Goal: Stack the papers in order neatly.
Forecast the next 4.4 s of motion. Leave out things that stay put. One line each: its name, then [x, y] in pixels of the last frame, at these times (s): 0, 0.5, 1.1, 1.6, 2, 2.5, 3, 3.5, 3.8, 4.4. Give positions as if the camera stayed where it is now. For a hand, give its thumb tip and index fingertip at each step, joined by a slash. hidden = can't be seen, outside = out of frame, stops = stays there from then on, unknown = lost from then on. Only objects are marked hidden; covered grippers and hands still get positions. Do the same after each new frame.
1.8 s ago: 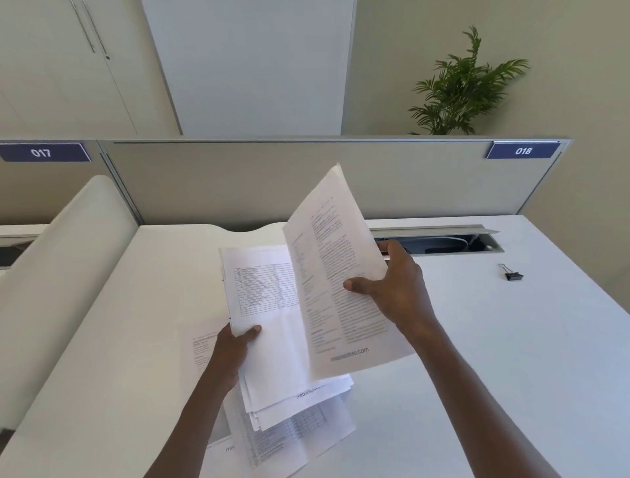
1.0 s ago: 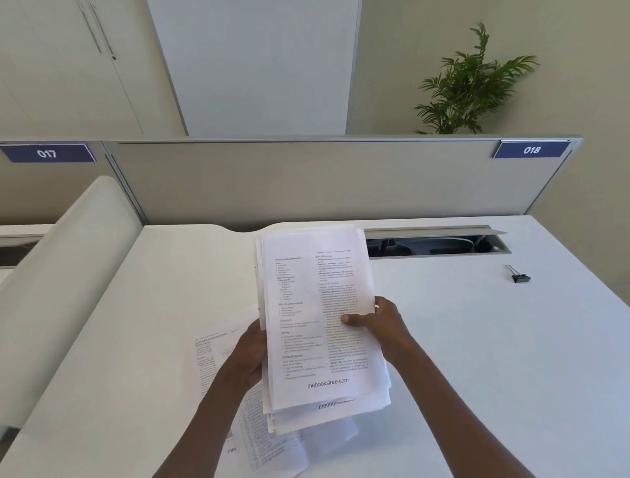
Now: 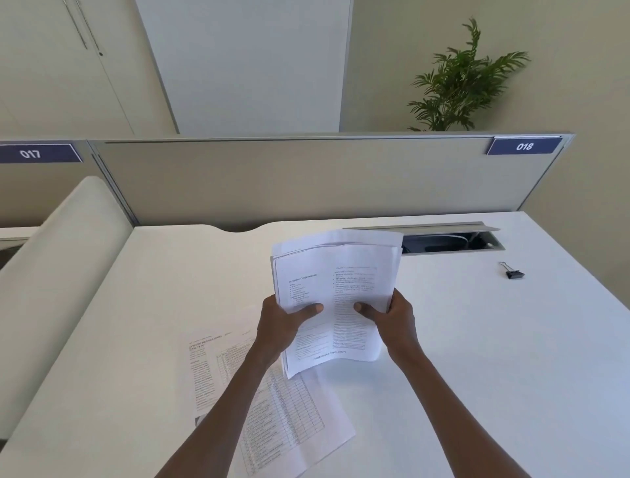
stack of printed papers: [333, 301] [335, 305] [331, 311] [337, 308] [328, 308] [304, 312] [246, 278] [244, 288] [253, 291] [283, 314]
sheet with printed table: [283, 409] [283, 409] [283, 409] [283, 409] [283, 409] [283, 409] [283, 409] [289, 404] [338, 382] [430, 348]
sheet with text and photo: [212, 373] [212, 373] [212, 373] [212, 373] [212, 373] [212, 373] [212, 373] [218, 386] [278, 372] [368, 328]
left hand: [323, 306]/[310, 291] [322, 308]/[307, 291] [322, 309]/[310, 292] [320, 315]/[310, 301] [311, 302]/[302, 292] [282, 316]/[284, 304] [234, 294]/[228, 277] [233, 299]/[226, 284] [241, 304]/[235, 287] [272, 325]/[266, 308]
right hand: [355, 307]/[367, 294] [361, 291]/[383, 270] [361, 290]/[364, 252] [382, 283]/[401, 240] [361, 306]/[364, 295] [341, 298]/[339, 300] [282, 381]/[278, 360] [258, 441]/[237, 408] [312, 420]/[290, 386] [400, 388]/[373, 357]

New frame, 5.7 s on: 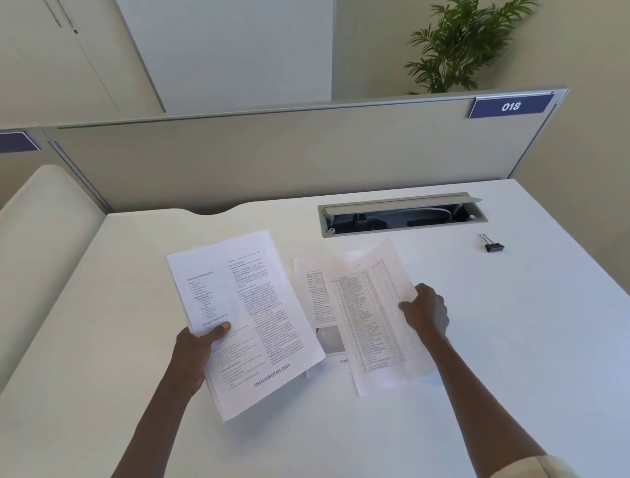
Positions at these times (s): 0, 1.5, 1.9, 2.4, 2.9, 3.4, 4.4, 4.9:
stack of printed papers: [246, 319] [231, 319] [244, 289] [314, 285] [329, 285] [334, 253] [337, 284] [331, 288]
sheet with printed table: [377, 317] [348, 309] [355, 276] [317, 284] [331, 287] hidden hidden hidden
left hand: [230, 328]/[227, 316] [215, 325]/[212, 317] [227, 294]/[225, 288] [287, 289]/[297, 286] [294, 281]/[310, 283] [311, 268]/[305, 262] [320, 286]/[306, 276] [322, 287]/[308, 275]
right hand: [407, 306]/[414, 298] [381, 306]/[385, 305] [387, 272]/[399, 279] [350, 271]/[361, 264] [355, 283]/[365, 273] [362, 268]/[371, 256] [368, 264]/[403, 229] [329, 280]/[344, 229]

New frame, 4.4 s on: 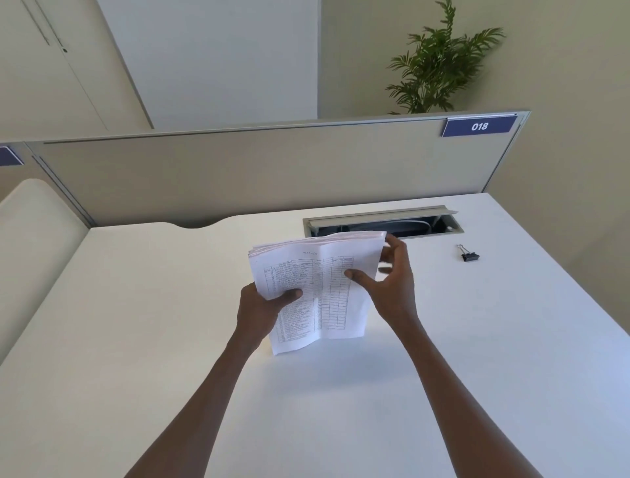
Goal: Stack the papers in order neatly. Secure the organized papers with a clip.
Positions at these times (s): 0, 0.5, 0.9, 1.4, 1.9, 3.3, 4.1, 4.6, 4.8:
stack of printed papers: [317, 292] [310, 294] [320, 296] [317, 294] [326, 300] [331, 326] stops
left hand: [301, 294]/[288, 285] [303, 295]/[289, 284] [304, 297]/[292, 282] [293, 290]/[280, 281] [288, 299]/[289, 303] [293, 321]/[289, 338] [362, 284]/[343, 268] [359, 294]/[343, 279] [358, 295]/[343, 280]
right hand: [346, 272]/[379, 238] [308, 287]/[322, 238] [345, 283]/[387, 237] [344, 295]/[355, 276] [355, 294]/[371, 273] [359, 320]/[371, 311] [433, 285]/[439, 278] [467, 263]/[480, 256] [462, 259]/[476, 254]

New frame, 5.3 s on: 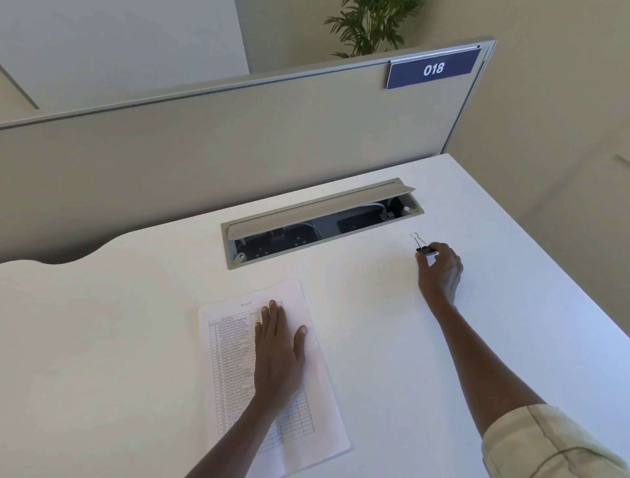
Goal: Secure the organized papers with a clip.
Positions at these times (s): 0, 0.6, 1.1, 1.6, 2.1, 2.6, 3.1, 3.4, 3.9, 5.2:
black binder clip: [426, 250] [357, 301] [317, 370] [285, 378] [232, 403] [218, 419] [243, 408] [261, 410] [258, 392] [255, 351]
left hand: [298, 327]/[276, 306] [295, 310]/[306, 305] [278, 365]/[286, 363] [284, 405]/[298, 396] [235, 414]/[254, 399] [207, 421]/[221, 415] [229, 411]/[239, 401] [246, 407]/[262, 396] [258, 392]/[261, 375] [220, 347]/[199, 359]
right hand: [422, 257]/[429, 249] [361, 316]/[358, 298] [329, 385]/[315, 378] [289, 406]/[286, 367] [235, 420]/[222, 410] [250, 407]/[236, 414] [264, 384]/[250, 397] [275, 379]/[268, 390] [261, 380]/[266, 360] [264, 344]/[260, 345]

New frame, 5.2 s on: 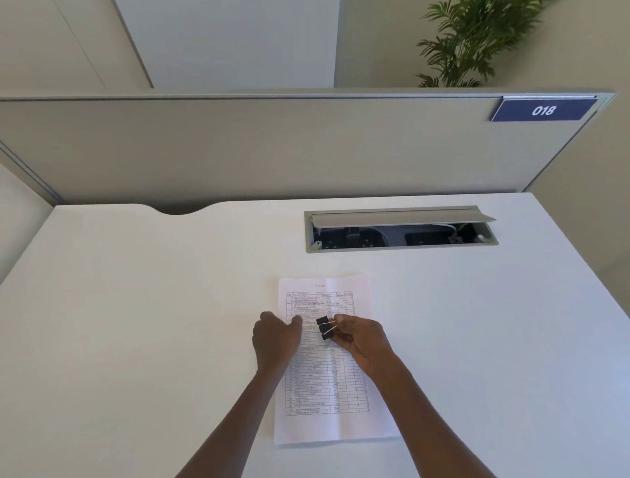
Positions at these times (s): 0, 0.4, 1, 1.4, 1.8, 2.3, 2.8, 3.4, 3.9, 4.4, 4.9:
stack of printed papers: [330, 357] [330, 357] [330, 357] [329, 356] [330, 357] [332, 349] [334, 348] [330, 347] [323, 346] [309, 348] [303, 352]
black binder clip: [326, 327] [325, 330] [325, 331] [324, 331] [324, 331] [322, 266] [321, 264] [312, 263] [301, 263] [271, 265] [263, 274]
left hand: [297, 316]/[275, 321] [300, 316]/[287, 329] [293, 312]/[274, 317] [272, 298]/[276, 305] [282, 283]/[284, 287] [292, 277]/[293, 276] [300, 272]/[300, 267] [299, 270]/[299, 265] [289, 273]/[290, 268] [261, 275]/[262, 272] [268, 346]/[271, 344]
right hand: [335, 323]/[330, 324] [335, 328]/[330, 326] [334, 325]/[330, 325] [334, 322]/[331, 323] [333, 324]/[331, 322] [329, 258]/[329, 249] [332, 254]/[324, 251] [314, 253]/[315, 246] [332, 259]/[365, 225] [343, 337]/[348, 335] [344, 333]/[356, 348]

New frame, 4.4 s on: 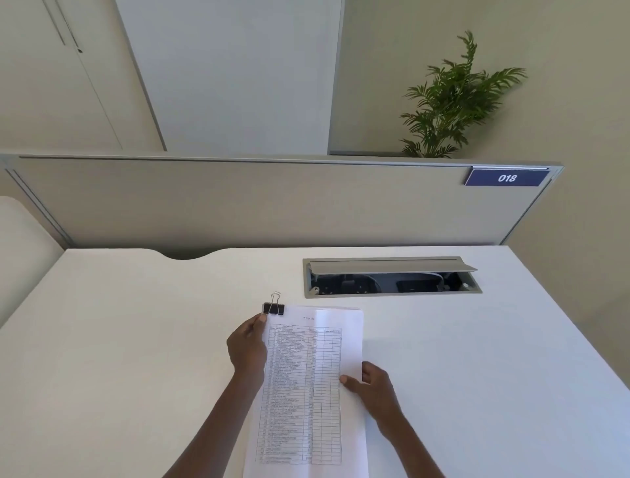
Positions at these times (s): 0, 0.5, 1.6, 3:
stack of printed papers: [308, 392] [302, 399] [261, 321] [261, 291]
black binder clip: [274, 309] [266, 317] [234, 265] [233, 244]
left hand: [264, 318]/[264, 316] [267, 390]/[271, 388] [215, 328]/[214, 321] [221, 305]/[223, 297]
right hand: [340, 381]/[346, 379] [341, 377]/[354, 392] [302, 334]/[309, 317] [294, 301]/[303, 293]

